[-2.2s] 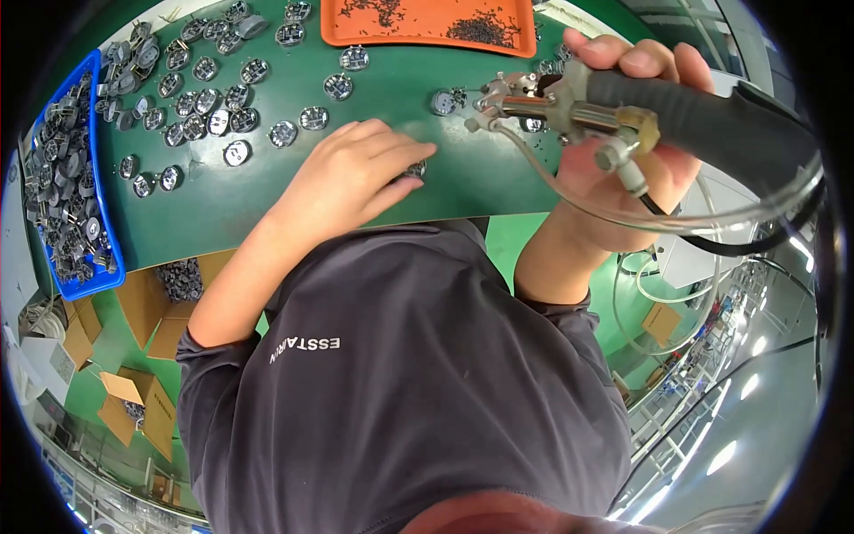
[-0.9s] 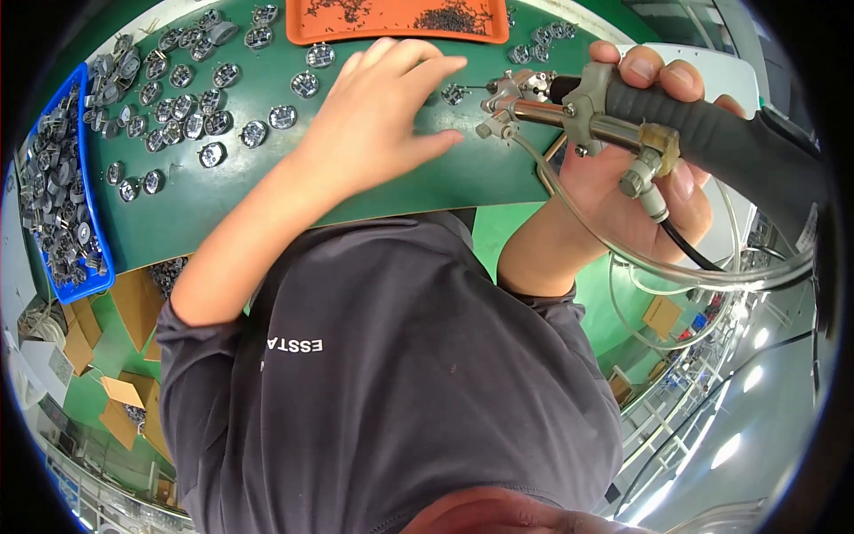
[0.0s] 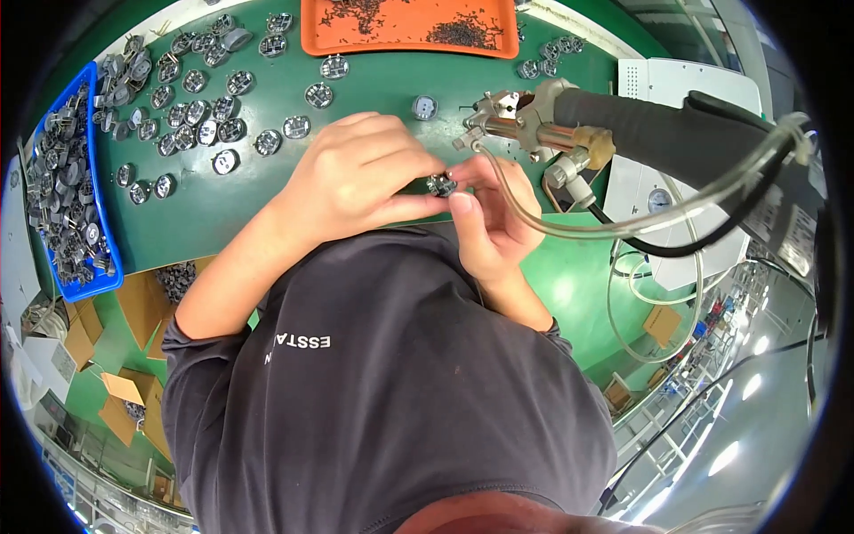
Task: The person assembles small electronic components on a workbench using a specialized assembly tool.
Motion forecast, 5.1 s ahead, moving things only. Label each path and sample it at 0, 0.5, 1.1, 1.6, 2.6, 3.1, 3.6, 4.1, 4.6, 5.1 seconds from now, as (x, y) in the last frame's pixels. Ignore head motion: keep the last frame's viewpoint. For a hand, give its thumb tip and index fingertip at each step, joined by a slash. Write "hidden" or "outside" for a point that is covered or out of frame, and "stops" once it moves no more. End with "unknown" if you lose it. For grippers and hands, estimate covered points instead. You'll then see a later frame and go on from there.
gray pneumatic screwdriver: (634, 133) (634, 133) (634, 133) (634, 133) (644, 157) (715, 236) (714, 222) (646, 161) (662, 149) (652, 169)
round gray component cover: (424, 107) (424, 107) (421, 127) (417, 131) hidden hidden hidden hidden hidden hidden
round black and silver component: (440, 184) (442, 158) (444, 135) (423, 130) (419, 102) stops
round black and silver component: hidden hidden hidden hidden hidden outside outside (376, 119) (379, 119) (383, 120)
left hand: (438, 199)/(429, 162) (422, 172)/(408, 139) (415, 135)/(421, 103) (408, 138)/(431, 91) (399, 124)/(406, 112) outside outside (384, 142)/(376, 133) (430, 120)/(432, 97) (433, 115)/(437, 104)
right hand: (450, 195)/(468, 161) (479, 154)/(486, 140) (455, 136)/(459, 126) (433, 135)/(437, 127) (648, 195)/(738, 138) (698, 263)/(741, 223) (684, 261)/(750, 221) (752, 265)/(755, 159) (772, 259)/(769, 154) (751, 321)/(767, 222)

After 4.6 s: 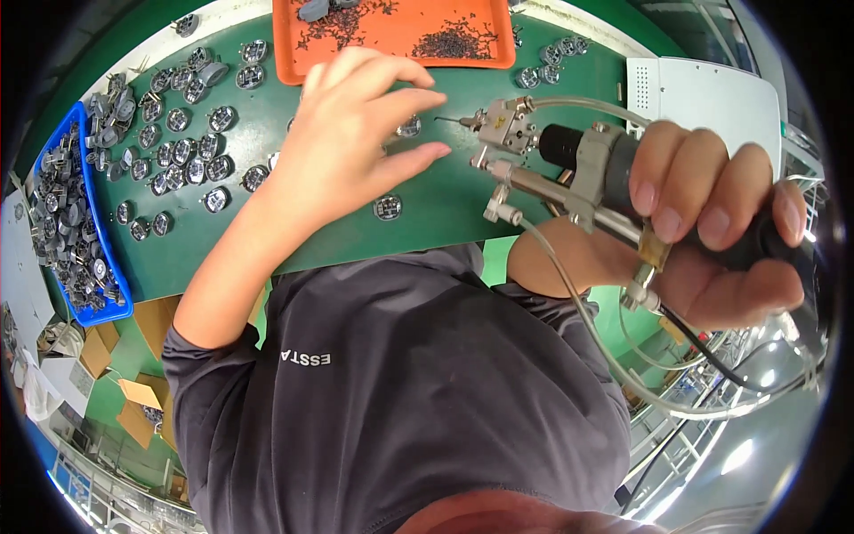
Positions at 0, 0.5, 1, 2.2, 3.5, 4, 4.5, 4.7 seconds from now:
gray pneumatic screwdriver: (674, 187) (662, 214) (648, 182) (652, 191) (629, 174) (618, 128) (659, 169) (629, 167)
left hand: (418, 146)/(418, 121) (423, 138)/(425, 126) (388, 156)/(389, 129) (359, 95)/(374, 82) unknown
right hand: (781, 339)/(802, 233) (744, 402)/(782, 311) (755, 294)/(760, 186) (745, 350)/(748, 236) (713, 225)/(669, 104) (757, 190)/(684, 51) (768, 338)/(752, 216) (742, 323)/(723, 207)

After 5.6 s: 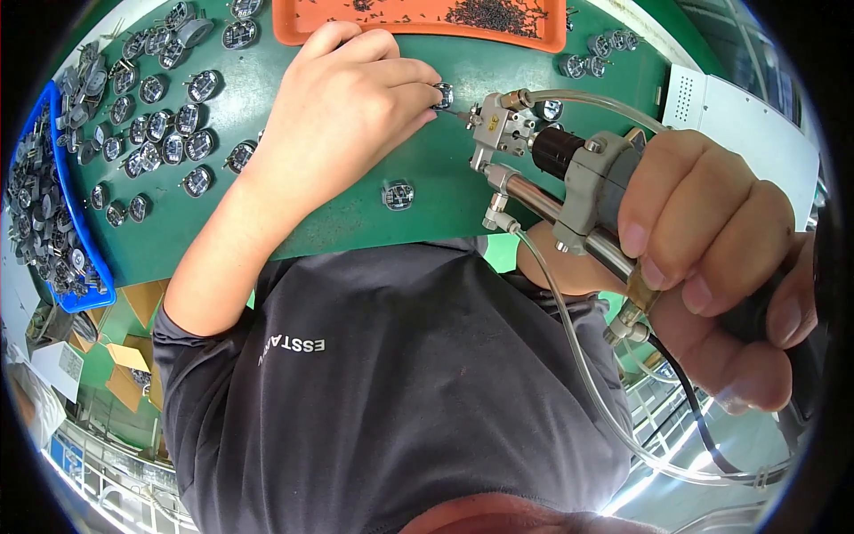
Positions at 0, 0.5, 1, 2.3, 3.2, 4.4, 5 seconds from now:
gray pneumatic screwdriver: (654, 207) (641, 199) (641, 188) (716, 217) (660, 206) (725, 254) (718, 214)
right hand: (714, 445)/(759, 354) (704, 429)/(752, 352) (725, 466)/(779, 354) (788, 381)/(804, 315) (729, 455)/(771, 368) (757, 387)/(782, 312) (774, 383)/(816, 314)

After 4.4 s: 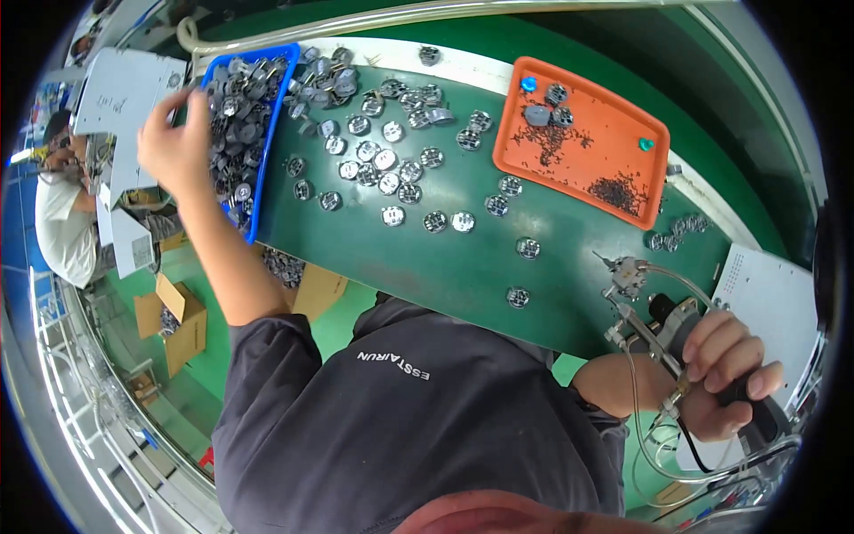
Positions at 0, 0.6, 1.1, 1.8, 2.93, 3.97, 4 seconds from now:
gray pneumatic screwdriver: (707, 350) (702, 323) (689, 315) (678, 317) (677, 299) (699, 332) (701, 332)
round black and silver component: (528, 247) (528, 247) (569, 246) (570, 248) (571, 244) stops
left hand: (210, 96)/(199, 96) (504, 224)/(526, 219) (554, 255)/(566, 238) (551, 254)/(560, 245) (555, 251)/(563, 242) (555, 257)/(563, 243) (553, 258)/(561, 245)
right hand: (730, 441)/(751, 388) (744, 433)/(764, 362) (729, 434)/(737, 359) (742, 402)/(739, 338) (753, 369)/(741, 317) (731, 465)/(742, 403) (732, 465)/(744, 401)

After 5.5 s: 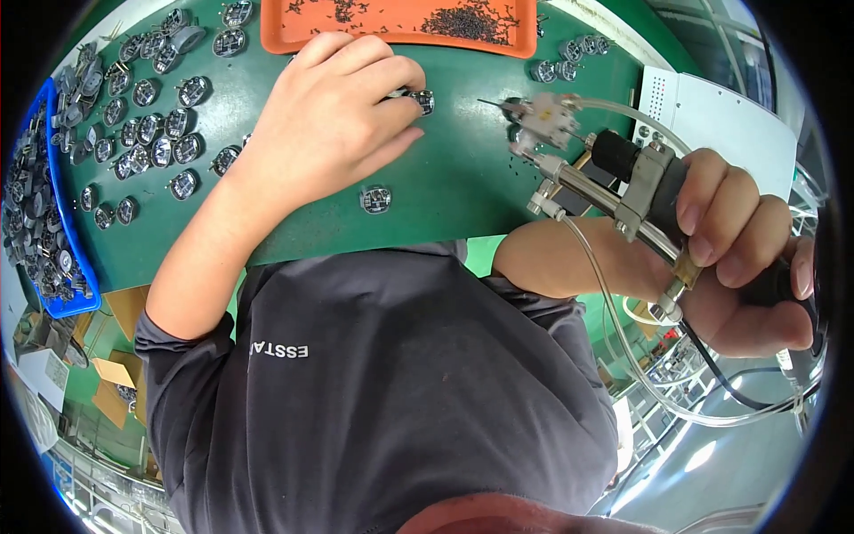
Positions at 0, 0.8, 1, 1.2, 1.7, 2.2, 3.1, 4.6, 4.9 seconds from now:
gray pneumatic screwdriver: (687, 200) (763, 207) (767, 211) (770, 239) (759, 266) (768, 254) (757, 256) (787, 308) (768, 336)
left hand: (402, 130)/(403, 109) (395, 127)/(409, 104) (396, 127)/(411, 106) (391, 129)/(407, 110) (350, 3)/outside unknown

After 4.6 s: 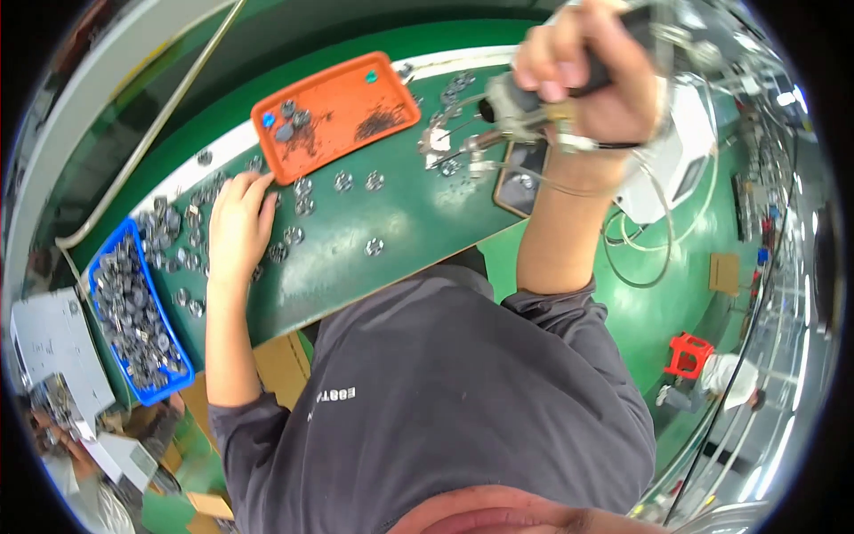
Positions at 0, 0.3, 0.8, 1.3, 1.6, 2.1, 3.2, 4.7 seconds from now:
gray pneumatic screwdriver: (567, 73) (578, 99) (544, 40) (498, 26) (500, 3) (555, 20) (489, 18) (472, 83)
white screw feeder lid with screen: (674, 154) (674, 154) (674, 154) (621, 118) (654, 150) (622, 258) (678, 236) (697, 191)
left hand: (273, 196)/(273, 181) (351, 155)/(345, 113) (544, 171)/(561, 106) (514, 136)/(520, 77) (525, 117)/(523, 56) (549, 134)/(547, 67) (509, 119)/(494, 54) (473, 125)/(525, 41)
right hand: (615, 25)/(594, 22) (646, 27)/(612, 15) (567, 359)/(598, 340) (685, 87)/(677, 104) (740, 159)/(725, 147) (673, 292)/(672, 267) (679, 144)/(676, 156) (761, 201)/(746, 181)

